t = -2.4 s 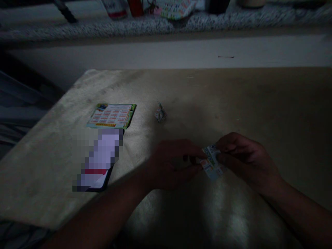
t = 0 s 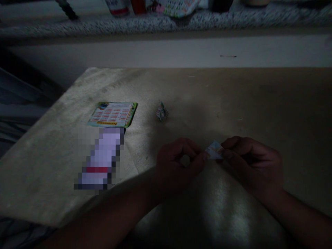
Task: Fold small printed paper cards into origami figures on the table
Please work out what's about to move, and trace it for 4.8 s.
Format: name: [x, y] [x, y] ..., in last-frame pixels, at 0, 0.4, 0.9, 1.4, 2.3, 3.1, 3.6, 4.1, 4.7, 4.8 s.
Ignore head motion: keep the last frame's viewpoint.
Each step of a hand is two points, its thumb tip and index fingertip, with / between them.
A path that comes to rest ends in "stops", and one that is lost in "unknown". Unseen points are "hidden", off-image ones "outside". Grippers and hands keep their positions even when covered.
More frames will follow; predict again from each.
left hand: [208, 156]/[194, 165] [208, 158]/[201, 153] [211, 154]/[210, 156] [210, 154]/[206, 158] [211, 156]/[205, 160] [212, 159]/[208, 160] [213, 163]/[206, 167] [213, 162]/[204, 167] [212, 159]/[205, 164] [211, 159]/[204, 164]
right hand: [223, 151]/[232, 165] [222, 153]/[229, 164] [217, 157]/[223, 164] [209, 163]/[210, 165] [214, 161]/[218, 174] [211, 163]/[217, 174] [209, 160]/[215, 170] [210, 161]/[212, 169] [213, 157]/[219, 167] [214, 157]/[217, 165]

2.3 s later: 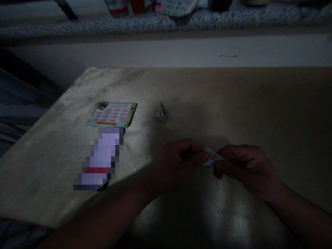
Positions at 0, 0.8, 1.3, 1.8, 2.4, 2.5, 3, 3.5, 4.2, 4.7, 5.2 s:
small printed origami paper: [212, 157] [212, 157] [212, 154] [215, 154] [219, 152] [218, 152] [219, 152] [222, 154] [222, 156] [217, 156] [217, 156]
left hand: [211, 156]/[205, 161] [212, 159]/[208, 160] [213, 163]/[206, 167] [213, 163]/[204, 167] [212, 160]/[205, 164] [211, 159]/[204, 165] [208, 156]/[197, 162] [211, 162]/[203, 172] [212, 165]/[199, 174] [212, 163]/[199, 174] [214, 165]/[208, 176]
right hand: [214, 161]/[218, 174] [211, 163]/[217, 174] [209, 161]/[215, 171] [209, 161]/[212, 169] [213, 157]/[219, 167] [214, 158]/[217, 166] [214, 158]/[219, 169] [209, 162]/[213, 169] [209, 166]/[215, 173] [209, 166]/[214, 173] [211, 167]/[217, 177]

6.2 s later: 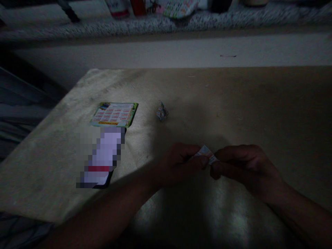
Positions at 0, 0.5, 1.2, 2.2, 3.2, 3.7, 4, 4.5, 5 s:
small printed origami paper: [205, 154] [202, 152] [203, 149] [210, 154] [210, 155] [206, 156] [207, 159] [216, 164] [218, 163]
left hand: [210, 161]/[210, 175] [208, 159]/[210, 166] [208, 157]/[206, 160] [211, 167]/[205, 165] [210, 164]/[202, 170] [211, 166]/[203, 156] [203, 148]/[207, 147] [211, 157]/[212, 157] [212, 165]/[214, 157]
right hand: [212, 166]/[213, 173] [211, 161]/[216, 171] [218, 154]/[222, 165] [212, 155]/[213, 151] [211, 161]/[205, 158] [214, 162]/[206, 157] [215, 160]/[210, 153] [217, 159]/[213, 153] [214, 165]/[215, 156]

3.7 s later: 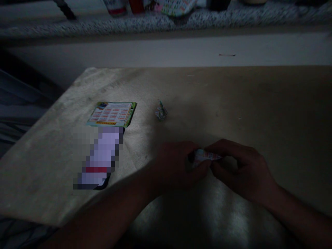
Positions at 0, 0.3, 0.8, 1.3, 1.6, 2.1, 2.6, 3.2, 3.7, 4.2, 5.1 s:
small printed origami paper: [205, 156] [206, 159] [216, 163] [217, 163] [219, 165] [220, 171] [217, 170] [216, 169] [202, 161] [206, 162] [212, 152]
left hand: [210, 165]/[202, 156] [202, 147]/[207, 147] [210, 156]/[211, 157] [211, 164]/[213, 156] [214, 169]/[216, 158] [214, 170]/[212, 161] [218, 166]/[207, 163] [215, 169]/[203, 161] [199, 150]/[200, 152] [204, 152]/[207, 156] [206, 161]/[211, 158]
right hand: [213, 162]/[205, 156] [214, 159]/[210, 153] [217, 158]/[213, 152] [213, 164]/[214, 155] [213, 170]/[214, 158] [208, 168]/[214, 161] [205, 168]/[215, 168] [206, 167]/[212, 164] [208, 172]/[204, 155] [208, 174]/[206, 163] [217, 163]/[216, 161]

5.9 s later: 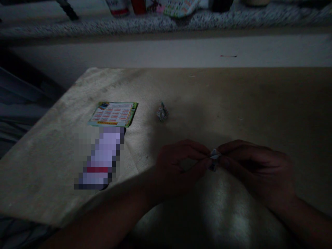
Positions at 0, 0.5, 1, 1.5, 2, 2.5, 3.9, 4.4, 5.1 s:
small printed origami paper: [214, 158] [213, 159] [212, 160] [212, 161] [214, 159] [214, 165] [209, 157] [209, 158] [215, 160]
left hand: [213, 165]/[215, 165] [215, 164]/[208, 164] [215, 162]/[206, 158] [212, 157]/[213, 159] [210, 155]/[208, 158] [213, 158]/[208, 160] [206, 148]/[203, 167] [208, 150]/[203, 168] [211, 161]/[207, 172]
right hand: [217, 161]/[221, 166] [217, 158]/[221, 166] [215, 160]/[220, 166] [216, 161]/[217, 165] [210, 162]/[211, 162] [210, 167]/[215, 173] [217, 165]/[218, 159] [220, 171]/[217, 162] [219, 161]/[226, 155]

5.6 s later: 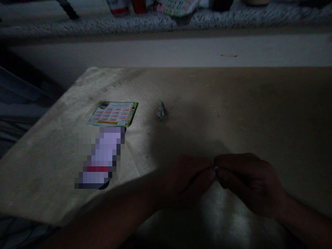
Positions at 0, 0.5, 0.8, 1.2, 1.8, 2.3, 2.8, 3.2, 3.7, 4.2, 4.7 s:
small printed origami paper: [215, 170] [212, 170] [215, 168] [212, 163] [213, 164] [211, 163] [214, 164] [213, 160] stops
left hand: [220, 177]/[208, 190] [215, 164]/[209, 187] [216, 161]/[206, 183] [212, 156]/[201, 177] [213, 162]/[198, 178] [213, 156]/[206, 179] [215, 163]/[212, 179] [215, 154]/[209, 176] [216, 159]/[206, 174] [215, 154]/[205, 171] [209, 150]/[203, 167]
right hand: [215, 173]/[228, 190] [213, 173]/[222, 190] [214, 174]/[223, 189] [214, 166]/[223, 183] [211, 168]/[229, 182] [208, 169]/[218, 184] [214, 168]/[226, 185] [213, 165]/[225, 183] [216, 159]/[223, 178] [212, 165]/[231, 181] [218, 163]/[221, 177]

